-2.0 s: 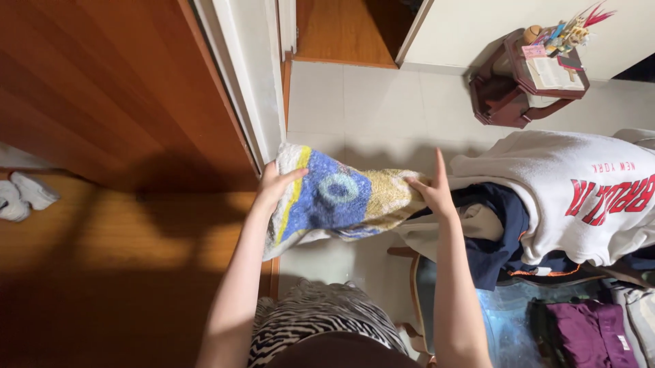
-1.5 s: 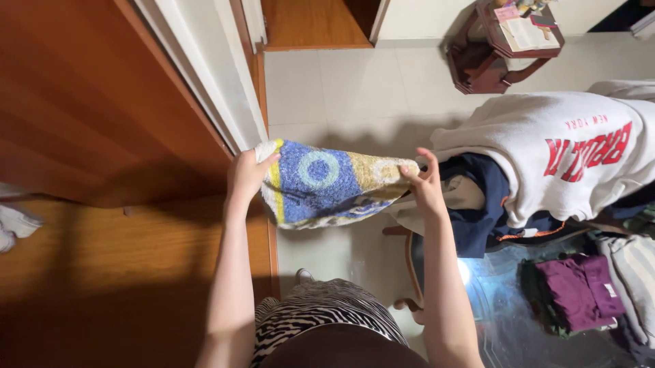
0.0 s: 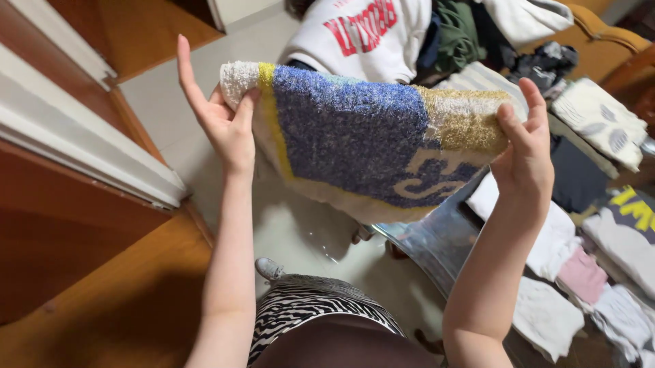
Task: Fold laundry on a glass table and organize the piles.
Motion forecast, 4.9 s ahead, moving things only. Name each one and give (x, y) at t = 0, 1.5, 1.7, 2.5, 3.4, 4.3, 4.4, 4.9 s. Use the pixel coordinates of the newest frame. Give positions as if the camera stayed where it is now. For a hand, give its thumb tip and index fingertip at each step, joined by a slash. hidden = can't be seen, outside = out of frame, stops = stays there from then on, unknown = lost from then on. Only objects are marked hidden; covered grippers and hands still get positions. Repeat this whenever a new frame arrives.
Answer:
blue, gold and white patterned towel: (368, 138) (444, 209) (443, 209) (477, 170) (458, 189) (451, 192) (449, 195) (420, 220)
left hand: (256, 89)/(182, 55) (439, 133)/(428, 105) (438, 146)/(440, 113) (402, 110)/(376, 60) (443, 119)/(455, 106) (403, 143)/(414, 121) (391, 148)/(400, 133) (360, 181)/(360, 170)
right hand: (507, 109)/(525, 81) (538, 217)/(568, 217) (522, 223)/(550, 222) (597, 234)/outside (547, 213)/(601, 208) (520, 248)/(536, 241) (506, 258)/(516, 257) (442, 282)/(455, 286)

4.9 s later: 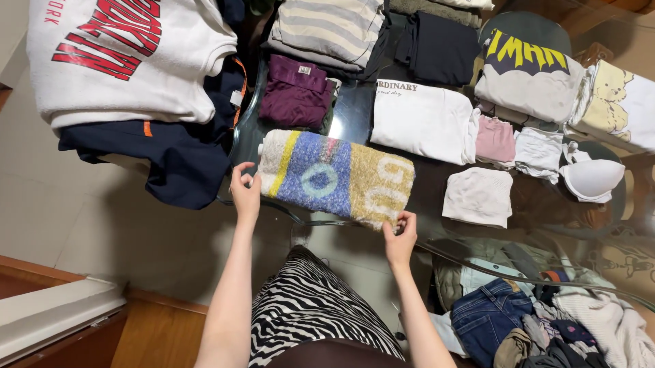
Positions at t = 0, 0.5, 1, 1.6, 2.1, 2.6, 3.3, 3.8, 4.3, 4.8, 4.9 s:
blue, gold and white patterned towel: (336, 179) (332, 178) (332, 169) (338, 163) (344, 173) (418, 102) (467, 8) outside outside outside outside
left hand: (258, 177)/(252, 167) (342, 165)/(347, 141) (316, 160)/(315, 132) (293, 141)/(261, 127) (308, 150)/(306, 152) (365, 82)/(365, 83) outside outside outside outside outside
right hand: (385, 221)/(397, 217) (341, 172)/(350, 147) (347, 171)/(361, 143) (372, 162)/(417, 152) (388, 177)/(390, 180) (494, 152)/(482, 144) (484, 46)/(481, 41) (465, 19)/(459, 16) outside outside outside

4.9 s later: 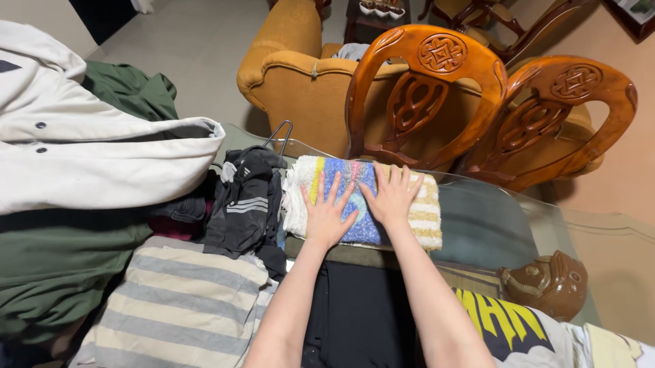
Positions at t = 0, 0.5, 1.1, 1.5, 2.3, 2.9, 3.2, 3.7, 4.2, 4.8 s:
left hand: (357, 213)/(353, 183) (355, 192)/(353, 166) (356, 193)/(351, 166) (354, 195)/(347, 166) (350, 199)/(337, 167) (353, 198)/(352, 169) (353, 197)/(352, 169) (353, 194)/(352, 166) (350, 199)/(349, 169) (344, 201)/(342, 173)
right hand: (361, 185)/(377, 162) (369, 196)/(382, 171) (387, 196)/(401, 177) (387, 198)/(400, 180) (326, 188)/(347, 184) (404, 102)/(401, 119) (485, 35)/(472, 52) (440, 81)/(443, 95) (471, 64)/(470, 82) (451, 108)/(468, 106)

